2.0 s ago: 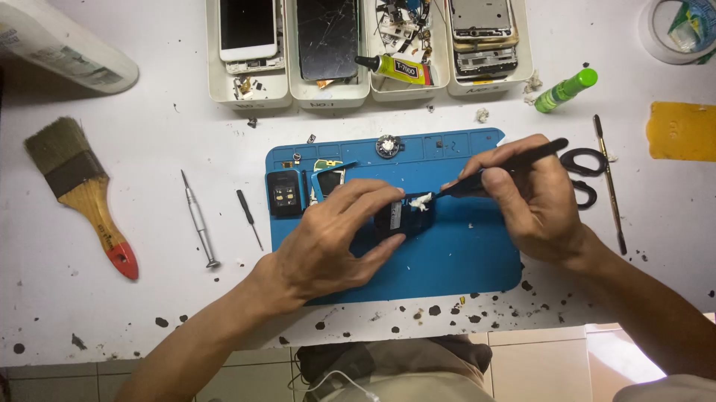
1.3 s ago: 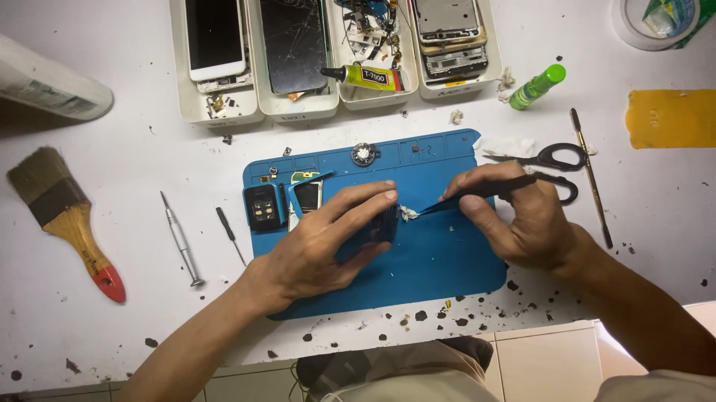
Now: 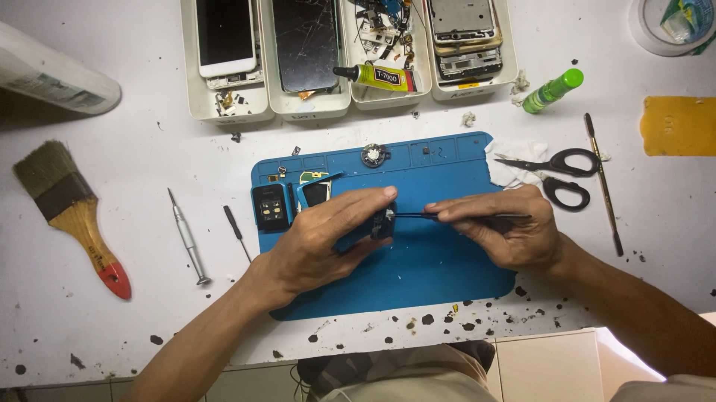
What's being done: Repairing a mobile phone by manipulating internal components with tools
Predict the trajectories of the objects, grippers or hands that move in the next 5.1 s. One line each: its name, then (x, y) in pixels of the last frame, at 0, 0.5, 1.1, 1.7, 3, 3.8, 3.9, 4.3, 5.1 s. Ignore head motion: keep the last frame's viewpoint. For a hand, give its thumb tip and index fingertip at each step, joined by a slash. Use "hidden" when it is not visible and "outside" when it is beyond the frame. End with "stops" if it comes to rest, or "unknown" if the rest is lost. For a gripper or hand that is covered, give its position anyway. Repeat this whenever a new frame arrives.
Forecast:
black phone housing: (369, 227) (369, 225) (369, 220) (369, 221) (371, 223) (367, 226) (368, 225) (379, 215) (386, 207)
black tweezers: (463, 216) (465, 210) (465, 218) (465, 212) (467, 215) (466, 195) (466, 197) (485, 206) (463, 229)
small white tissue wad: (389, 213) (389, 212) (389, 226) (392, 224) (394, 229) (392, 207) (391, 212) (403, 227) (394, 219)
left hand: (387, 238)/(397, 190) (385, 237)/(395, 188) (382, 237)/(390, 183) (383, 236)/(389, 182) (381, 238)/(391, 191) (376, 243)/(391, 200) (376, 243)/(392, 200) (371, 229)/(383, 198) (377, 222)/(383, 195)
right hand: (451, 218)/(439, 219) (456, 213)/(442, 213) (454, 219)/(441, 219) (454, 212)/(441, 212) (455, 215)/(442, 217) (464, 193)/(447, 193) (455, 202)/(440, 202) (471, 208)/(457, 208) (455, 234)/(435, 232)

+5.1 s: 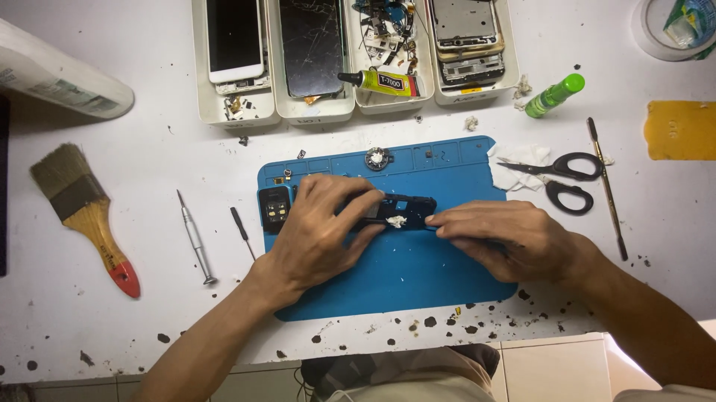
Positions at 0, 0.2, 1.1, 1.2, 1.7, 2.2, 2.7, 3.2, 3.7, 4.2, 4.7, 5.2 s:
black phone housing: (388, 210) (388, 208) (394, 210) (395, 211) (397, 210) (406, 213) stops
black tweezers: (464, 231) (467, 229) (461, 222) (468, 216) (463, 225) (457, 233) (470, 228) (479, 217) (475, 219) (454, 237) (449, 245) (443, 250)
small white tissue wad: (396, 221) (400, 219) (392, 222) (401, 222) (394, 222) (391, 224) (400, 222) (413, 222) (409, 222) (386, 222) stops
left hand: (379, 225)/(385, 198) (376, 221)/(396, 212) (387, 224)/(396, 192) (385, 223)/(396, 193) (377, 223)/(395, 197) (377, 224)/(401, 195) (383, 225)/(391, 199) stops
right hand: (456, 237)/(437, 235) (452, 232)/(435, 228) (450, 222)/(435, 220) (459, 217)/(443, 217) (454, 224)/(435, 227) (450, 232)/(432, 235) (457, 235)/(442, 217) (466, 223)/(452, 209) (462, 227)/(448, 213) (443, 243)/(426, 224) (449, 246)/(424, 236) (443, 250)/(419, 243)

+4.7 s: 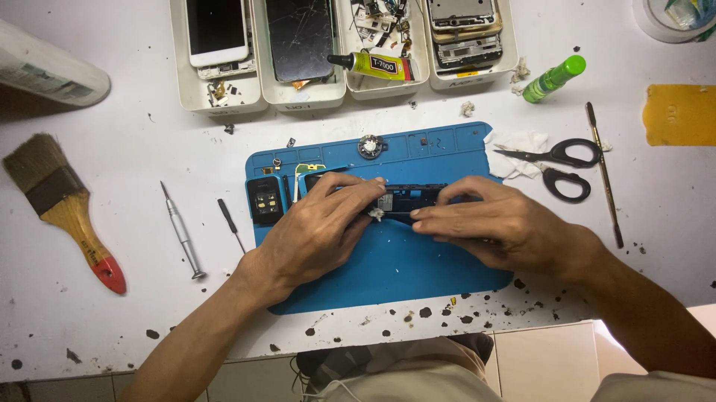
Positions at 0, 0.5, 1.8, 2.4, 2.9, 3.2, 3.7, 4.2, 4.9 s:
black tweezers: (444, 234) (438, 240) (480, 226) (494, 204) (492, 206) (487, 206) (463, 183) (495, 158) (461, 221)
small white tissue wad: (377, 213) (375, 213) (411, 209) (409, 198) (408, 197) (406, 196) (387, 198) hidden hidden
left hand: (369, 214)/(380, 187) (370, 214)/(381, 184) (369, 213)/(381, 190) (369, 216)/(383, 194) (368, 214)/(380, 194) (368, 217)/(380, 195) (384, 216)/(395, 204) (353, 205)/(354, 205) (359, 195)/(379, 164)
right hand: (444, 236)/(419, 226) (438, 240)/(414, 234) (465, 229)/(455, 215) (483, 214)/(472, 197) (481, 217)/(464, 198) (472, 221)/(450, 202) (462, 185)/(439, 179) (505, 159)/(481, 152) (460, 236)/(446, 217)

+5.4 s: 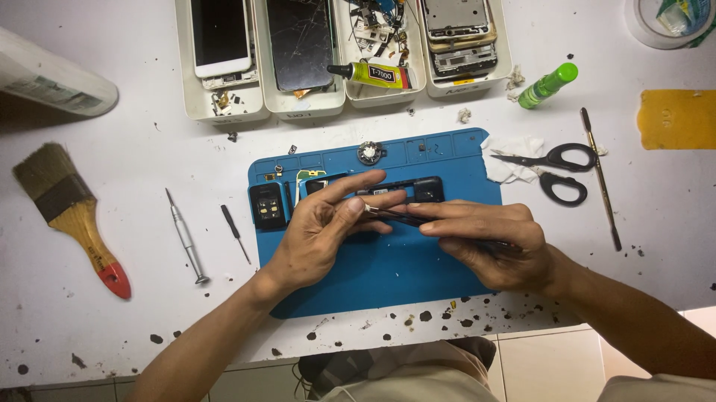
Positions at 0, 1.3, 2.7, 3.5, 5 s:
black phone housing: (402, 193) (402, 193) (388, 198) (382, 210) (387, 222)
black tweezers: (447, 230) (478, 185) (520, 248) (505, 262) (409, 221)
small white tissue wad: (368, 209) (398, 188) (427, 231) (435, 232) hidden
left hand: (361, 202)/(385, 172) (344, 208)/(347, 171) (373, 215)/(369, 200) (382, 227)/(386, 161) (374, 233)/(400, 189)
right hand: (439, 246)/(424, 229) (468, 191)/(446, 181) (512, 253)/(496, 237) (498, 263)/(476, 248) (413, 241)/(401, 230)

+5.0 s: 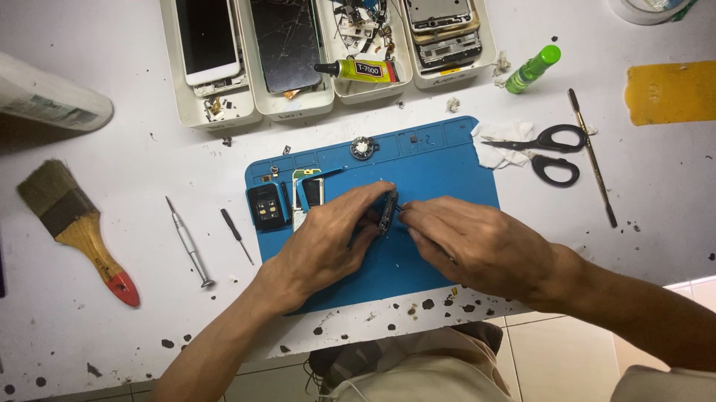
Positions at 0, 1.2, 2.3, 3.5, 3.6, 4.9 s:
black phone housing: (383, 213) (371, 207) (349, 197) (348, 206) (355, 211) (367, 217)
black tweezers: (404, 211) (451, 200) (496, 159) (454, 183) (455, 184) (449, 192)
small white tissue wad: hidden (387, 215) (407, 187) (399, 185) (401, 185) (394, 195)
left hand: (372, 226)/(394, 181) (375, 225)/(385, 179) (353, 222)/(337, 173) (354, 228)/(340, 191) (361, 236)/(348, 194) (374, 237)/(360, 199)
right hand: (409, 230)/(396, 220) (443, 197)/(420, 201) (494, 177)/(476, 156) (447, 195)/(441, 174) (452, 196)/(441, 176) (442, 202)/(432, 190)

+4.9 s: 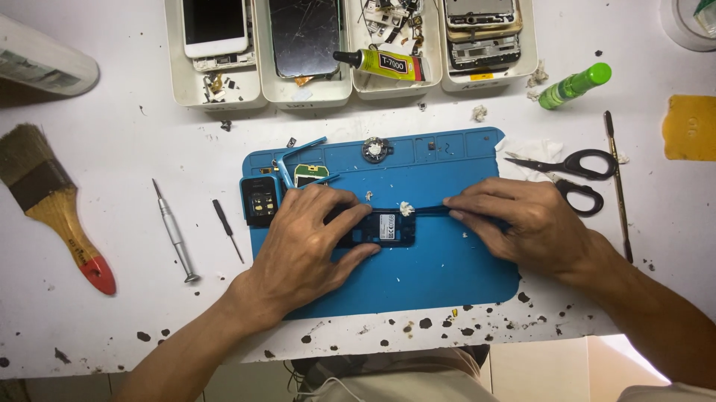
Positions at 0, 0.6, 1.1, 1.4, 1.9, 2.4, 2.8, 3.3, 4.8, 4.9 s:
black phone housing: (373, 227) (374, 227) (373, 227) (381, 237) stops
black tweezers: (464, 210) (457, 232) (459, 216) (463, 216) (430, 204) (421, 206) (430, 204) (460, 198) (496, 193) (485, 203)
small white tissue wad: (406, 209) (407, 242) (408, 220) (417, 225) (416, 227) (413, 229) (416, 245) (415, 238) (423, 223) (419, 228)
left hand: (377, 248)/(366, 206) (377, 247)/(368, 207) (377, 250)/(368, 207) (382, 259)/(381, 220) (383, 263)/(382, 222) (377, 256)/(401, 223) (385, 257)/(415, 231) (382, 261)/(411, 233) (382, 259)/(389, 223) (383, 260)/(389, 223)
right hand: (455, 220)/(446, 205) (452, 241)/(444, 231) (457, 227)/(448, 212) (463, 224)/(459, 212) (446, 193)/(454, 195) (428, 196)/(421, 187) (448, 182)/(381, 186) (425, 211)/(413, 200) (448, 209)/(438, 210) (439, 221)/(429, 214)

